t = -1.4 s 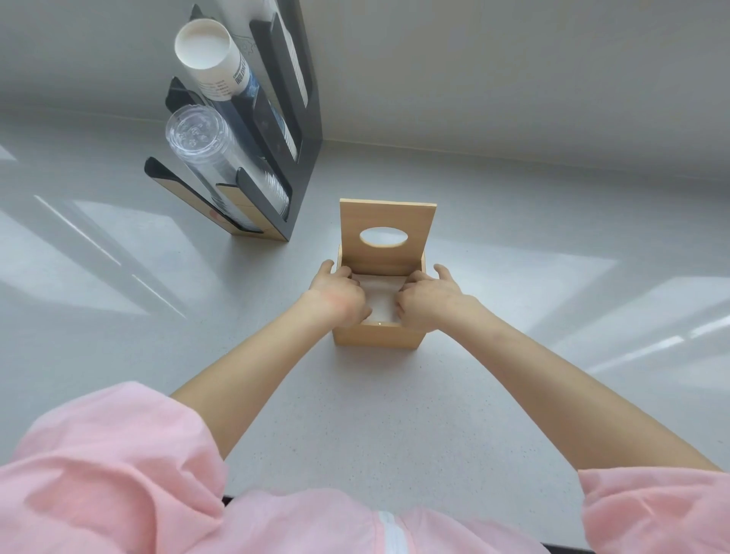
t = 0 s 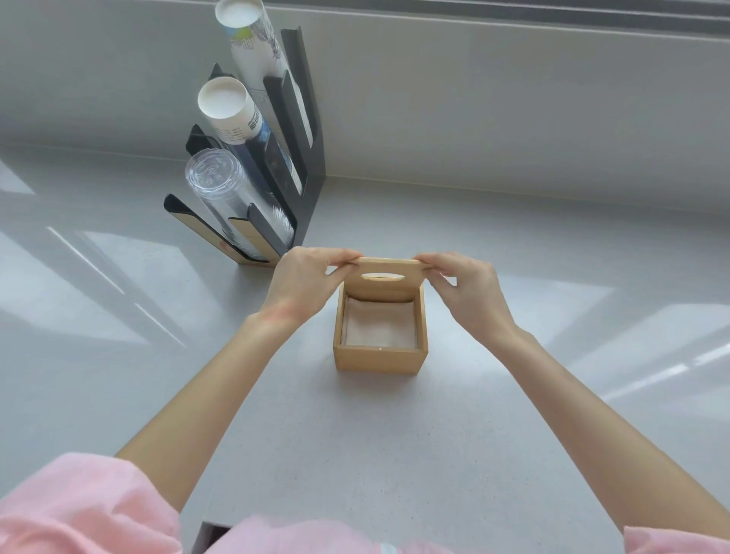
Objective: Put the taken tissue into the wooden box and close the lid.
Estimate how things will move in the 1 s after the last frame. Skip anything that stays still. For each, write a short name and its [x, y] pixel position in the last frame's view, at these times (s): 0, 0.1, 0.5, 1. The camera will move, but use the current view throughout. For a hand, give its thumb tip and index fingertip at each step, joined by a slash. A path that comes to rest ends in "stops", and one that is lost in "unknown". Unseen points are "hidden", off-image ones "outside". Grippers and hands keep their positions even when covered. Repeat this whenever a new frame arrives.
wooden lid with oval hole: [383, 278] [384, 284] [382, 304] [379, 309]
left hand: [354, 261]/[357, 254] [353, 278]/[358, 269] [345, 336]/[357, 322] [336, 344]/[353, 328]
right hand: [428, 268]/[413, 259] [427, 282]/[413, 273] [424, 335]/[408, 319] [415, 353]/[403, 332]

